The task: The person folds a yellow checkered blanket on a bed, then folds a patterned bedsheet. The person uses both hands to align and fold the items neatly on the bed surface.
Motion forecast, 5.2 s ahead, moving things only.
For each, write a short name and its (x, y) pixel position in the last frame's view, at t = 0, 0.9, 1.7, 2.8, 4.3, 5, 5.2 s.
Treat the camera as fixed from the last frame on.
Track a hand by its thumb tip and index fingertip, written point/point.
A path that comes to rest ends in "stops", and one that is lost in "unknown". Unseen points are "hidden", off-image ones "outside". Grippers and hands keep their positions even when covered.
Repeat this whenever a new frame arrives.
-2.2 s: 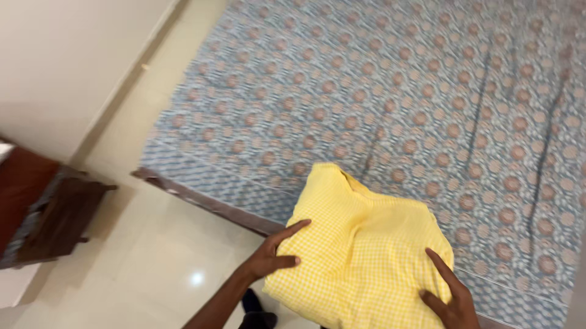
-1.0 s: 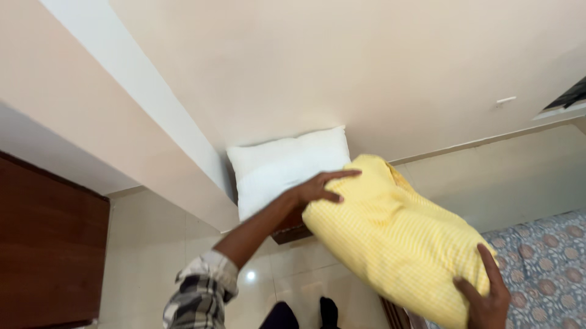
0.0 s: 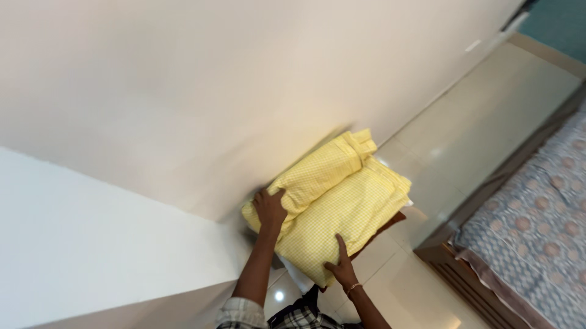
yellow checkered blanket: (328, 203) (376, 229) hidden hidden hidden hidden hidden
blue floral patterned bedsheet: (540, 233) (540, 233) (540, 233) (540, 233) outside outside outside
left hand: (278, 206)/(283, 191) (442, 252)/(448, 231) outside outside outside outside outside
right hand: (323, 266)/(336, 234) outside outside outside outside outside outside

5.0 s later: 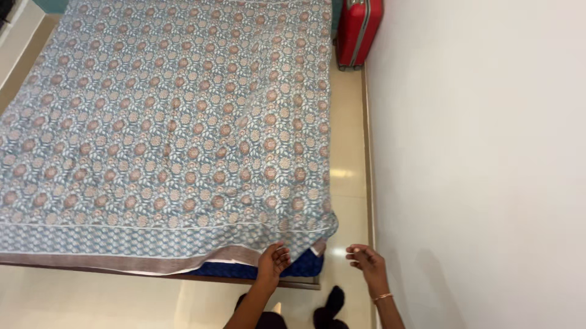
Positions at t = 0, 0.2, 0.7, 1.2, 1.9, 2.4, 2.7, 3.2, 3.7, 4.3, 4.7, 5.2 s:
blue floral patterned bedsheet: (183, 105) (194, 104) (194, 104) (211, 94) (218, 77) (224, 48) (206, 47) (206, 24) (209, 15) outside outside outside
left hand: (275, 244)/(282, 243) (313, 224)/(320, 222) (328, 165)/(334, 165) (325, 133)/(320, 140) (315, 123)/(317, 123) (306, 80)/(308, 83) (310, 63)/(311, 64) (327, 48)/(321, 46) (312, 37)/(312, 36) (287, 10)/(288, 8) outside outside
right hand: (357, 251)/(351, 250) (408, 213)/(400, 212) (383, 120)/(379, 122) (332, 115)/(331, 115) (320, 111)/(325, 113) (328, 69)/(328, 73) (339, 37)/(337, 40) (327, 20)/(325, 20) (316, 18)/(315, 20) outside outside outside

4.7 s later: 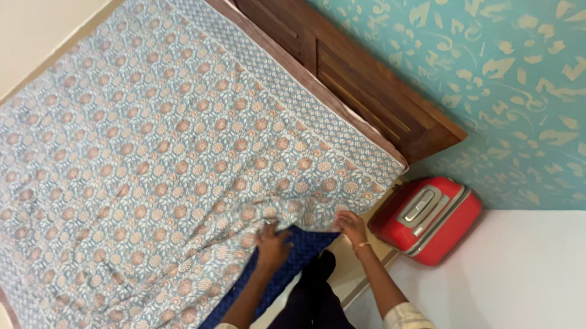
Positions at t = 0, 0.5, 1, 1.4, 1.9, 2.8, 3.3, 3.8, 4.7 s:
blue floral patterned bedsheet: (160, 160) (197, 134) (213, 139) (205, 153) (157, 180) stops
left hand: (291, 245)/(290, 232) (364, 227)/(364, 212) (373, 215)/(371, 203) (366, 209)/(366, 198) (343, 246)/(338, 222) outside outside outside outside
right hand: (337, 216)/(337, 212) (406, 194)/(405, 187) (398, 182)/(395, 176) (404, 180)/(399, 172) (430, 237)/(427, 219) outside outside outside outside

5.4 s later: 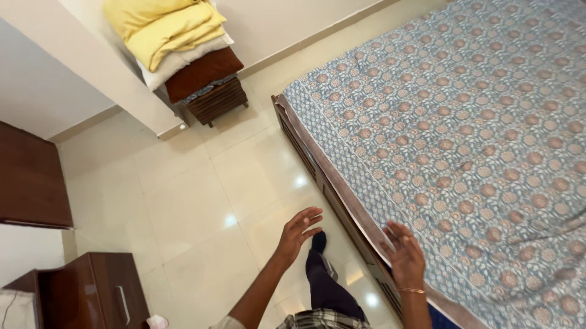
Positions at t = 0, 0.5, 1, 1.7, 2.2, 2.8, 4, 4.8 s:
blue floral patterned bedsheet: (476, 146) (476, 146) (412, 132) (422, 131) (472, 110) stops
left hand: (306, 221)/(315, 211) (301, 141)/(305, 144) (322, 135)/(318, 139) (322, 129)/(319, 134) (293, 106)/(297, 115) (261, 34)/(269, 42) outside (374, 57)/(366, 63)
right hand: (406, 240)/(398, 228) (338, 163)/(332, 163) (337, 160)/(335, 161) (338, 164)/(336, 164) (335, 155)/(335, 152) (336, 97)/(335, 95) (374, 36)/(380, 36) (328, 84)/(332, 87)

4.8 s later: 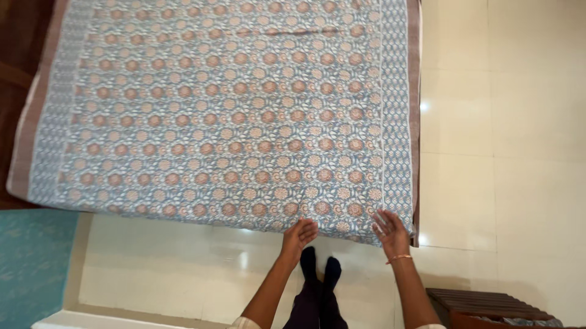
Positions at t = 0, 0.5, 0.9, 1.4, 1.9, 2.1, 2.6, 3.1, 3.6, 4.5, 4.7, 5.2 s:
blue floral patterned bedsheet: (229, 91) (227, 89) (220, 78) (229, 70) (244, 70) (249, 73) (251, 85) (214, 76) (222, 63) (183, 59) (165, 57) (152, 52)
left hand: (300, 219)/(311, 222) (301, 198)/(305, 203) (302, 190)/(303, 199) (311, 172)/(315, 177) (297, 161)/(302, 165) (280, 180)/(286, 187) (236, 190)/(240, 205) (207, 179)/(208, 182) (190, 153)/(194, 155) (145, 163)/(151, 176) (139, 157)/(143, 168) (129, 158)/(129, 160)
right hand: (394, 213)/(385, 211) (354, 207)/(351, 208) (348, 193)/(344, 202) (364, 167)/(365, 173) (352, 154)/(350, 156) (329, 180)/(328, 186) (277, 192)/(278, 203) (259, 176)/(257, 181) (251, 146)/(250, 151) (184, 157)/(194, 165) (180, 150)/(181, 158) (172, 144)/(172, 151)

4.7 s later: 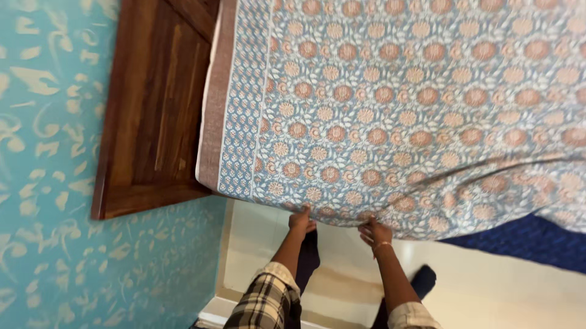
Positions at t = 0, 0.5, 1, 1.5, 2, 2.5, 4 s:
blue floral patterned bedsheet: (403, 91) (400, 85) (375, 103) (321, 104) (315, 104) (322, 104) (542, 125)
left hand: (310, 201)/(309, 214) (299, 200)/(299, 204) (264, 176)/(268, 179) (206, 179)/(210, 181) (215, 188)/(215, 185) (208, 175)/(212, 174) (515, 234)/(535, 218)
right hand: (371, 213)/(364, 220) (368, 207)/(364, 215) (328, 211)/(326, 213) (257, 204)/(262, 202) (244, 208)/(256, 202) (258, 205)/(270, 198) outside

